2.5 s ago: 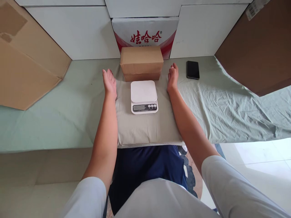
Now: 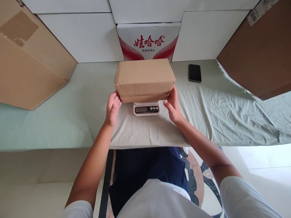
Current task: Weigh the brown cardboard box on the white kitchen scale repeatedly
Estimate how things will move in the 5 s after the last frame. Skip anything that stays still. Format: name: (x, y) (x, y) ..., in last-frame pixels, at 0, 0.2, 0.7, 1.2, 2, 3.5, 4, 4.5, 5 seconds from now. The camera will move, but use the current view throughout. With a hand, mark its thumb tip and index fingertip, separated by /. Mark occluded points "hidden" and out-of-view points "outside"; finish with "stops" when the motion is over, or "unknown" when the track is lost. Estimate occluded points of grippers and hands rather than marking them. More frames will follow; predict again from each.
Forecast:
left hand: (112, 106)/(119, 91) (115, 105)/(122, 90) (117, 106)/(123, 91) (118, 106)/(123, 91) (108, 102)/(115, 87) (111, 103)/(115, 88) (111, 102)/(116, 88) stops
right hand: (164, 102)/(169, 82) (164, 102)/(169, 82) (164, 102)/(168, 83) (163, 102)/(168, 83) (178, 94)/(181, 79) (174, 94)/(173, 82) (173, 93)/(171, 83) stops

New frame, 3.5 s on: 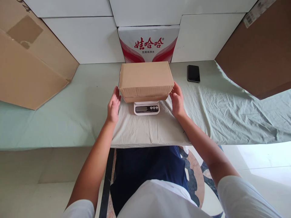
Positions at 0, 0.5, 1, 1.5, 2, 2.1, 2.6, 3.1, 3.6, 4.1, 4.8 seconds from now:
small brown cardboard box: (146, 81) (146, 81) (146, 81) (146, 81) (146, 82) (146, 82) (149, 62) (145, 65) (145, 68) stops
left hand: (112, 102)/(116, 88) (112, 102)/(117, 88) (112, 101)/(118, 87) (114, 102)/(119, 88) (118, 104)/(125, 91) (118, 104)/(125, 91) (116, 84)/(123, 73) (120, 73)/(127, 70) (98, 75)/(111, 69) (107, 73)/(118, 70) (121, 73)/(128, 72)
right hand: (173, 94)/(172, 82) (173, 93)/(170, 83) (173, 93)/(170, 83) (173, 93)/(170, 83) (164, 99)/(165, 86) (163, 100)/(164, 87) (168, 84)/(171, 70) (156, 74)/(161, 69) (172, 72)/(175, 68) (166, 73)/(168, 68) (159, 75)/(160, 70)

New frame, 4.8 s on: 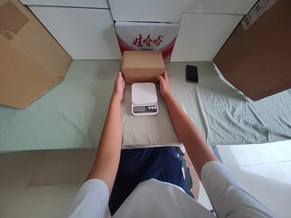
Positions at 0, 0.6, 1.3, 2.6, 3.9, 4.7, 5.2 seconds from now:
small brown cardboard box: (143, 67) (147, 71) (147, 81) stops
left hand: (118, 70)/(125, 70) (116, 96)/(122, 86) (119, 101)/(123, 91) unknown
right hand: (157, 74)/(158, 70) (164, 93)/(168, 79) (163, 100)/(166, 86) (171, 96)/(172, 85) (171, 96)/(170, 86) (169, 96)/(169, 87) (164, 98)/(166, 83)

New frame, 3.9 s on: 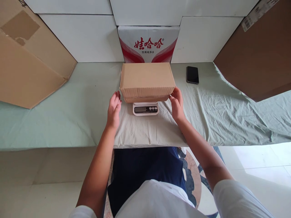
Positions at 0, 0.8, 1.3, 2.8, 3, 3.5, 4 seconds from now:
small brown cardboard box: (147, 82) (147, 82) (147, 81) (144, 68) stops
left hand: (119, 103)/(117, 91) (121, 104)/(120, 91) (123, 102)/(126, 90) (123, 72)/(127, 74) (114, 72)/(118, 70) (120, 73)/(124, 71) (123, 70)/(129, 71)
right hand: (171, 96)/(170, 87) (170, 97)/(169, 88) (165, 99)/(166, 83) (156, 76)/(163, 67) (161, 74)/(167, 65) (160, 75)/(159, 68) (156, 76)/(158, 70)

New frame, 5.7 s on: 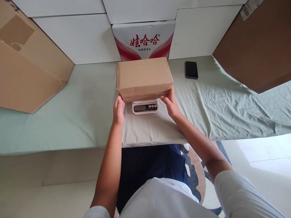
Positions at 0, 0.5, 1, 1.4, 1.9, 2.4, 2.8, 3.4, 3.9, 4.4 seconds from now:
small brown cardboard box: (145, 79) (145, 80) (145, 80) (145, 80) (145, 80) (145, 80) (145, 79) (145, 80) (145, 79) (141, 56)
left hand: (119, 99)/(125, 88) (119, 99)/(126, 88) (118, 99)/(123, 87) (115, 100)/(119, 88) (114, 100)/(118, 88) (115, 100)/(119, 88) (117, 100)/(120, 88) (119, 101)/(122, 88) (118, 98)/(125, 88) (119, 70)/(122, 67)
right hand: (161, 96)/(165, 80) (161, 96)/(164, 81) (162, 96)/(165, 80) (168, 94)/(172, 78) (168, 94)/(171, 78) (167, 94)/(169, 78) (166, 95)/(166, 79) (166, 94)/(165, 79) (163, 95)/(164, 82) (159, 66)/(163, 57)

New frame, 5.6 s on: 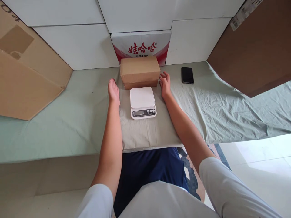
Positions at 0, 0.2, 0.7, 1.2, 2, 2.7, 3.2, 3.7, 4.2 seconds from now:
small brown cardboard box: (140, 72) (140, 72) (140, 72) (139, 72) (140, 66) (142, 86) stops
left hand: (108, 81)/(113, 77) (109, 81)/(113, 77) (120, 78)/(124, 76) (122, 79)/(124, 76) (116, 86)/(119, 76) (119, 108)/(121, 95) (120, 108)/(120, 94) (120, 108)/(117, 94) (115, 107)/(112, 94)
right hand: (161, 77)/(163, 73) (160, 77)/(162, 72) (152, 80)/(153, 73) (152, 80)/(154, 73) (156, 83)/(160, 68) (158, 103)/(161, 88) (159, 102)/(161, 88) (160, 102)/(165, 86) (167, 98)/(171, 86)

